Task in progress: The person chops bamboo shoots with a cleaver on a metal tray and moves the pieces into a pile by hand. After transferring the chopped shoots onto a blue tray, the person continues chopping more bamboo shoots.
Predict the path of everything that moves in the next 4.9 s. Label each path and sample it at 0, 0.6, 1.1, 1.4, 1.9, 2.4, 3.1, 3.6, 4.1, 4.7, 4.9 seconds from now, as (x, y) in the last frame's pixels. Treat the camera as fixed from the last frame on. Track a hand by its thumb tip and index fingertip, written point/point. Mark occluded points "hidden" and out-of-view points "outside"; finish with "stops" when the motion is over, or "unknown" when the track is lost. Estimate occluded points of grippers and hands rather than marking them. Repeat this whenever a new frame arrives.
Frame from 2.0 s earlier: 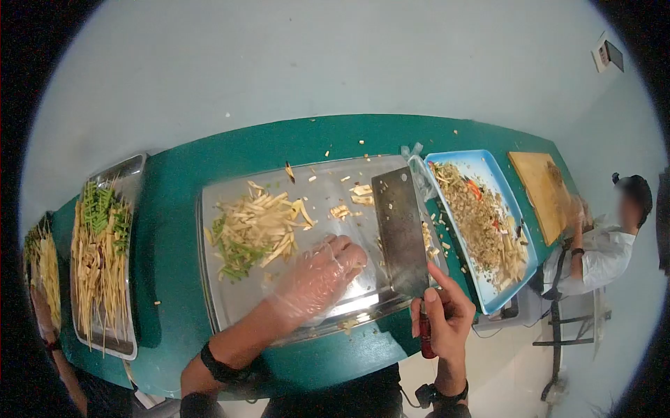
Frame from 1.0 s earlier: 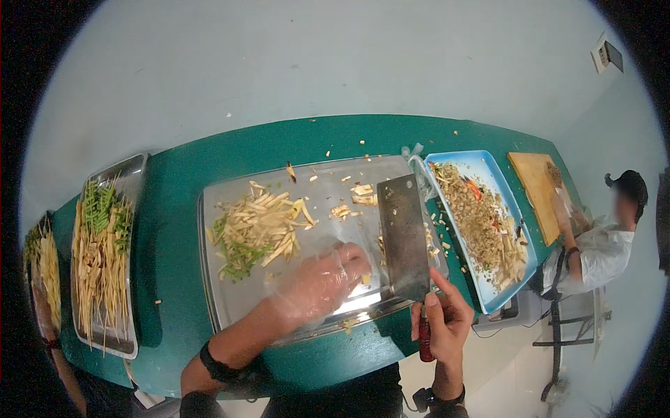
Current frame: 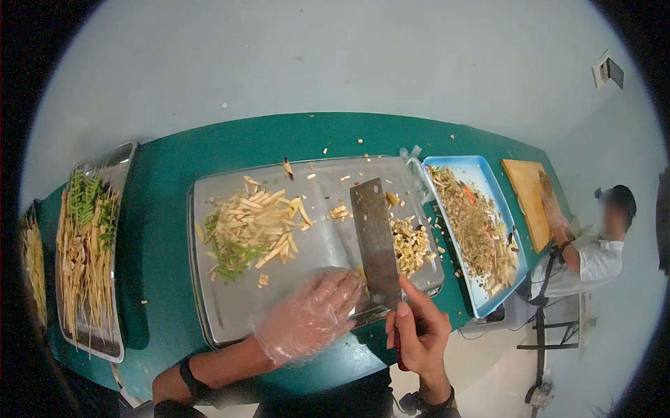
cleaver with red handle: (377, 249) (363, 225) (386, 229) (380, 246) (371, 238) (368, 234) (362, 207) (431, 254) (432, 259) stops
pale yellow bamboo shoot piece: (358, 276) (360, 276) (362, 276) (361, 278) (354, 277) (356, 276) (357, 274) (367, 277) (370, 281) (365, 282) (375, 283)
left hand: (352, 326)/(355, 289) (351, 326)/(351, 293) (351, 325)/(349, 293) (351, 326)/(349, 293) (348, 327)/(351, 293) (349, 326)/(347, 295) (350, 329)/(352, 295) (345, 293)/(356, 268) (349, 287)/(370, 276) (354, 295)/(367, 278) (364, 296)/(377, 280)
right hand: (398, 308)/(396, 279) (385, 287)/(384, 256) (401, 295)/(404, 262) (398, 311)/(397, 281) (386, 304)/(386, 273) (380, 302)/(383, 271) (377, 275)/(379, 245) (441, 304)/(447, 277) stops

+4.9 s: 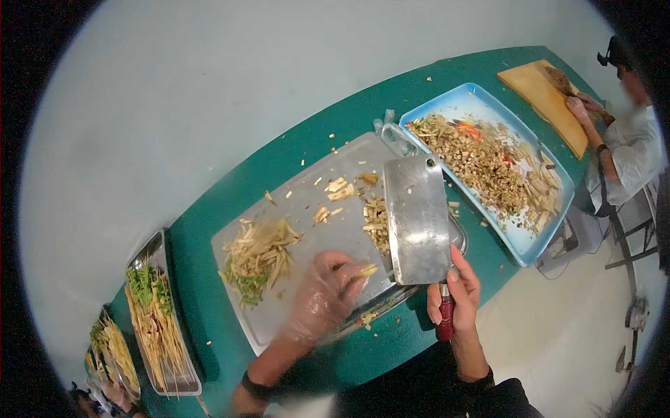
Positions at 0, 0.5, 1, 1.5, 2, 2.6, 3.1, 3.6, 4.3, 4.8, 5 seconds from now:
cleaver with red handle: (418, 226) (413, 228) (414, 224) (424, 225) (421, 225) (415, 224) (380, 233) (352, 215) (360, 235) (342, 214) (359, 224)
left hand: (362, 286)/(364, 268) (358, 285)/(355, 265) (350, 277)/(346, 266) (339, 286)/(348, 272) (354, 277)/(348, 266) (359, 283)/(353, 268) (359, 285)/(355, 273) (362, 286)/(357, 275) (357, 286)/(351, 276) stops
right hand: (453, 274)/(448, 244) (444, 285)/(442, 251) (444, 280)/(444, 245) (451, 275)/(454, 243) (449, 276)/(449, 243) (440, 282)/(444, 248) (406, 289)/(405, 257) (379, 270)/(373, 237) (392, 296)/(385, 264) (374, 271)/(366, 241) (389, 290)/(383, 257)

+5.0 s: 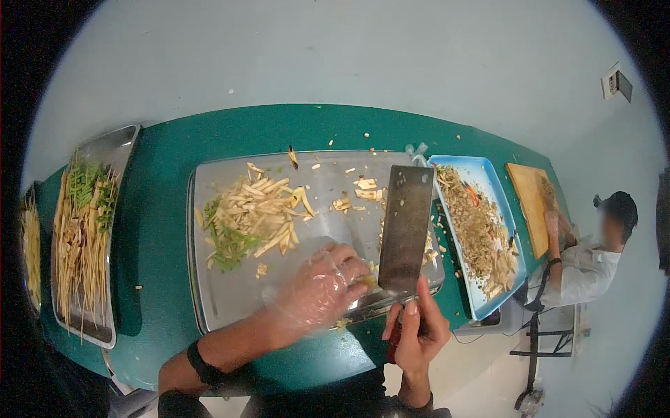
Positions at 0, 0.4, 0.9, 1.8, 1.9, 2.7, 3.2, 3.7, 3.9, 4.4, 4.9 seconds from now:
cleaver with red handle: (405, 235) (393, 241) (388, 233) (391, 247) (388, 245) (381, 223) (443, 244) (445, 243) (451, 241) (466, 212) (469, 226)
left hand: (362, 289)/(362, 276) (360, 288)/(360, 278) (360, 288)/(360, 281) (355, 286)/(350, 282) (355, 285)/(350, 282) (358, 289)/(353, 284) (364, 288)/(368, 273) (392, 275)/(398, 262) (403, 257)/(404, 245) (432, 221)/(435, 220) (420, 256)/(412, 254)
right hand: (408, 304)/(416, 273) (401, 311)/(405, 280) (399, 296)/(404, 265) (397, 315)/(404, 284) (396, 313)/(402, 282) (385, 289)/(392, 259) (444, 298)/(454, 272) (451, 295)/(453, 268) (457, 291)/(457, 264) (478, 262)/(474, 237) (479, 275)/(479, 250)

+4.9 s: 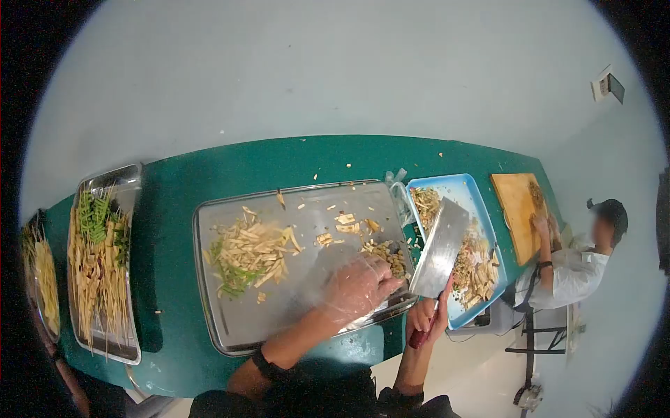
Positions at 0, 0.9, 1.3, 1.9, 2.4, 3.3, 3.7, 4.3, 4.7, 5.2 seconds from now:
cleaver with red handle: (439, 252) (432, 271) (432, 270) (414, 268) (370, 263) (365, 263) (363, 248) (366, 264) (359, 253) (365, 265)
thin bamboo shoot strip: hidden hidden (340, 269) (356, 292) (348, 292) (344, 294) (346, 294) (345, 294) hidden hidden
left hand: (390, 283)/(384, 281) (285, 212)/(286, 194) (342, 278)/(345, 263) (348, 299)/(349, 288) (343, 298)/(342, 291) (341, 300)/(340, 291) (341, 300)/(339, 293) (337, 299)/(336, 293) stops
right hand: (446, 296)/(448, 273) (438, 307)/(438, 288) (437, 307)/(440, 287) (422, 314)/(424, 292) (378, 313)/(381, 291) (374, 313)/(379, 288) (368, 296)/(374, 272) (373, 315)/(379, 291) (364, 301)/(369, 278) (374, 316)/(378, 291)

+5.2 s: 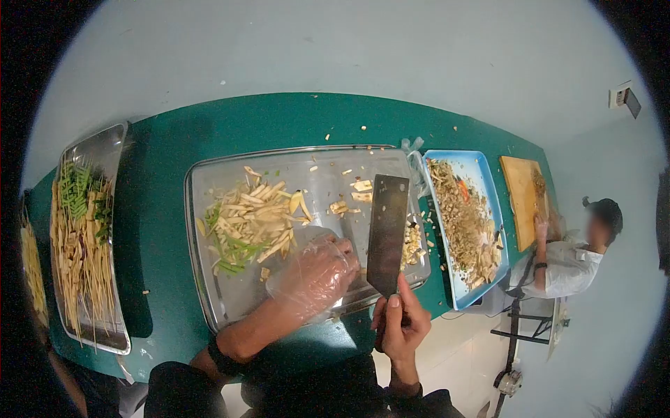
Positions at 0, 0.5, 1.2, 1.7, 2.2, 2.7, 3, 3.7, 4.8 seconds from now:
cleaver with red handle: (387, 240) (381, 217) (379, 238) (392, 234) (379, 237) (396, 224) (388, 240) (384, 216) (443, 246)
left hand: (349, 275)/(347, 270) (350, 277)/(350, 270) (349, 277)/(349, 268) (351, 278)/(348, 271) (349, 278)/(347, 270) (350, 276)/(347, 271) (350, 274)/(349, 270) (354, 276)/(356, 265) (384, 255)/(395, 239)
right hand: (394, 298)/(400, 271) (384, 275)/(391, 249) (385, 293)/(391, 267) (395, 293)/(403, 266) (386, 293)/(391, 267) (396, 282)/(404, 256) (394, 299)/(401, 272) (385, 278)/(392, 253) (451, 285)/(446, 263)

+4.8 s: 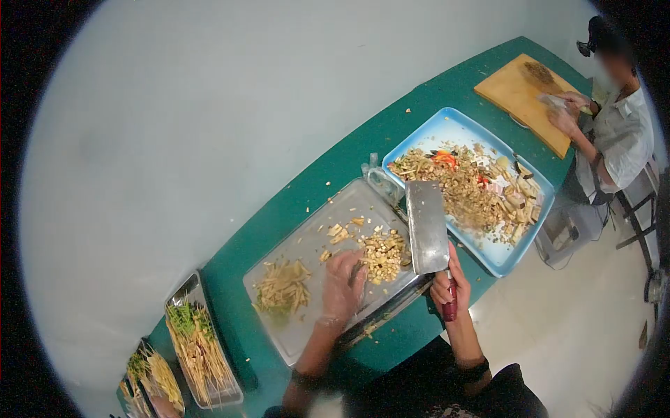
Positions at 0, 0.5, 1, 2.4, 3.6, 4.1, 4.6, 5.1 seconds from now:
cleaver with red handle: (427, 231) (425, 233) (423, 234) (424, 245) (392, 263) (396, 262) stops
pile of diced bamboo shoots: (383, 254) (383, 254) (383, 254) (386, 252) (384, 248) (382, 248) (389, 245) (396, 242)
left hand: (363, 272)/(360, 257) (358, 263)/(359, 253) (364, 261)/(360, 258) (396, 266)/(366, 234) (393, 252)/(372, 231) (377, 250)/(355, 230) (400, 249)/(375, 227) (408, 255)/(385, 229)
right hand: (455, 262)/(446, 242) (451, 263)/(445, 241) (451, 262)/(443, 242) (454, 266)/(447, 249) (408, 292)/(408, 271) stops

